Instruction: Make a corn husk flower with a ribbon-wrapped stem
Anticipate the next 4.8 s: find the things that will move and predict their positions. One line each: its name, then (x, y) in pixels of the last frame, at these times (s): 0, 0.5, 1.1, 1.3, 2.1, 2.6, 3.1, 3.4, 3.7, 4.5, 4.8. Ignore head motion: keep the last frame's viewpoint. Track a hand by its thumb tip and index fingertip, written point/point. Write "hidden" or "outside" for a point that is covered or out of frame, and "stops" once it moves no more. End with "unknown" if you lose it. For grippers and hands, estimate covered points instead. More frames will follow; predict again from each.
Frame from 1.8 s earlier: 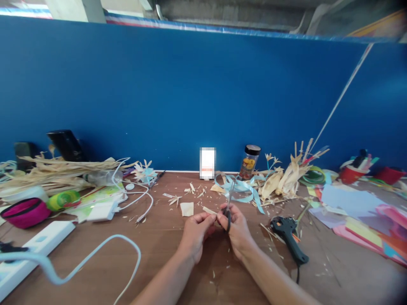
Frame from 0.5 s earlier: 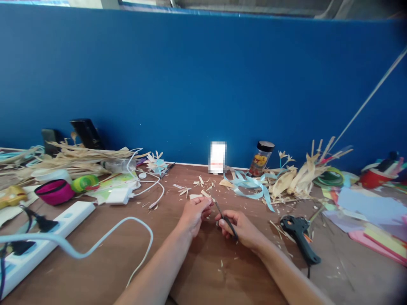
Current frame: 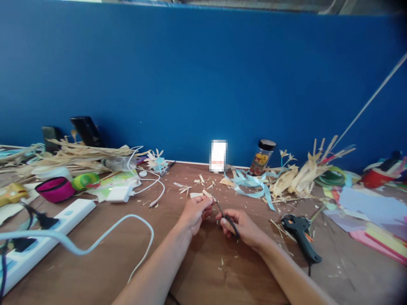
black-handled scissors: (226, 219) (227, 218) (226, 217) (227, 217) (226, 218) (225, 218) (226, 217) (229, 212) (234, 206) stops
small stack of corn husk petals: (208, 196) (208, 195) (208, 195) (208, 195) (208, 196) (207, 197) (208, 197) (210, 198) (219, 204) stops
left hand: (214, 198)/(214, 200) (214, 199)/(214, 201) (214, 199)/(213, 202) (214, 199)/(213, 202) (214, 199)/(214, 202) (214, 200)/(212, 202) (214, 199)/(213, 203) (216, 201)/(215, 205) (225, 209)/(219, 213) (223, 204)/(220, 206) (221, 203)/(220, 204)
right hand: (221, 221)/(217, 220) (221, 221)/(218, 221) (222, 221)/(218, 222) (222, 221)/(218, 222) (221, 222)/(218, 223) (221, 222)/(218, 223) (220, 220)/(219, 221) (222, 217)/(220, 209) (224, 215)/(226, 202) (225, 210)/(229, 200) (224, 210)/(228, 200)

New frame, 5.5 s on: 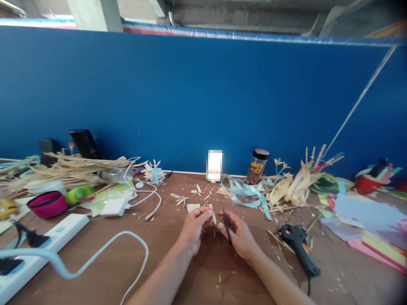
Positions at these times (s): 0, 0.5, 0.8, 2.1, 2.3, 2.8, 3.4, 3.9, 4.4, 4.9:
right hand: (218, 227)/(219, 215) (219, 236)/(216, 232) (219, 235)/(217, 233) (216, 232)/(217, 235) (215, 232)/(216, 235) (218, 229)/(217, 226) (219, 233)/(224, 234) stops

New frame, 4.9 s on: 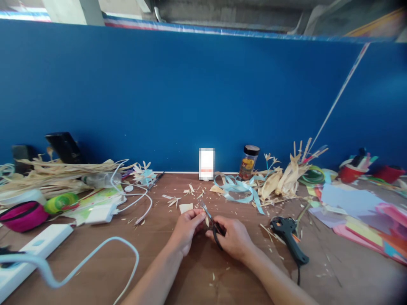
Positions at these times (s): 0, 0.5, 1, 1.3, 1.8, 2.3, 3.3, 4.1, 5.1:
black-handled scissors: (213, 225) (213, 226) (224, 213) (223, 219) (222, 228) (232, 210) (229, 211) (214, 229) (214, 227)
small stack of corn husk petals: (207, 219) (206, 219) (209, 226) (211, 239) (211, 247) (212, 216) (210, 214) (193, 204) (196, 206)
left hand: (208, 213)/(206, 216) (207, 213)/(206, 216) (212, 219)/(209, 223) (217, 233)/(214, 240) (217, 240)/(214, 247) (218, 221)/(219, 216) (215, 216)/(214, 217) (197, 206)/(198, 206) (201, 209)/(200, 211)
right hand: (209, 233)/(216, 233) (210, 233)/(214, 232) (216, 222)/(216, 211) (216, 229)/(215, 217) (219, 240)/(214, 229) (221, 213)/(224, 206) (218, 215)/(224, 206) (207, 233)/(205, 230) (209, 233)/(206, 233)

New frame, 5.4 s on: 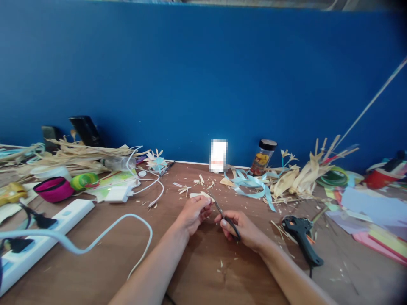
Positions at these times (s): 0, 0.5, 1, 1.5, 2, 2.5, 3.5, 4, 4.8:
black-handled scissors: (226, 218) (226, 218) (226, 218) (226, 219) (225, 218) (224, 217) (230, 205) (230, 207) (223, 213)
small stack of corn husk petals: (207, 196) (207, 196) (206, 196) (206, 196) (206, 195) (206, 196) (208, 197) (217, 205) (218, 205)
left hand: (212, 199)/(211, 202) (213, 200)/(210, 202) (213, 200)/(210, 203) (213, 200)/(211, 202) (213, 199)/(210, 202) (211, 199)/(209, 202) (213, 200)/(212, 202) (222, 210)/(222, 212) (222, 209)/(222, 208)
right hand: (221, 223)/(217, 223) (222, 223)/(217, 224) (221, 223)/(216, 224) (221, 223)/(217, 224) (220, 222)/(217, 225) (219, 222)/(217, 222) (230, 216)/(233, 207) (230, 212)/(233, 204) (225, 220)/(220, 206)

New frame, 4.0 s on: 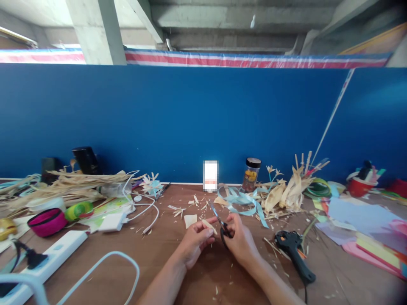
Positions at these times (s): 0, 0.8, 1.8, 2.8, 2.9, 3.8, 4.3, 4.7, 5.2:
black-handled scissors: (222, 226) (215, 232) (216, 234) (214, 235) (215, 234) (230, 222) stops
left hand: (214, 230)/(214, 232) (213, 229)/(214, 228) (209, 226)/(208, 228) (208, 226)/(208, 226) (208, 225)/(208, 226) (209, 223)/(208, 226) (209, 224)/(208, 226) (216, 230)/(214, 234) (217, 230)/(216, 227)
right hand: (222, 232)/(225, 223) (217, 241)/(212, 226) (219, 239)/(217, 240) (215, 243)/(211, 228) (216, 239)/(212, 227) (234, 227)/(232, 221) (229, 221)/(225, 219) (218, 230)/(218, 232) (222, 229)/(221, 234)

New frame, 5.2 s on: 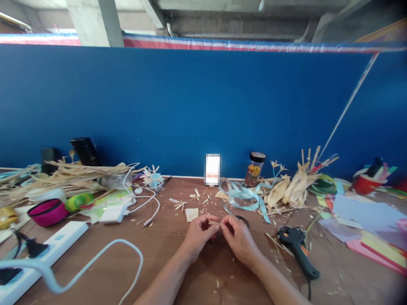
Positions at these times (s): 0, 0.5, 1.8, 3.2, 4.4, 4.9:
small stack of corn husk petals: (215, 223) (219, 226) (217, 216) (218, 252) stops
left hand: (219, 225)/(218, 221) (221, 226)/(219, 227) (217, 220)/(216, 223) (204, 212)/(210, 216) (204, 213)/(210, 220) (214, 218)/(217, 216)
right hand: (224, 224)/(223, 229) (225, 222)/(225, 227) (231, 216)/(226, 216) (218, 244)/(220, 249) (220, 227)/(218, 231) (221, 225)/(219, 229)

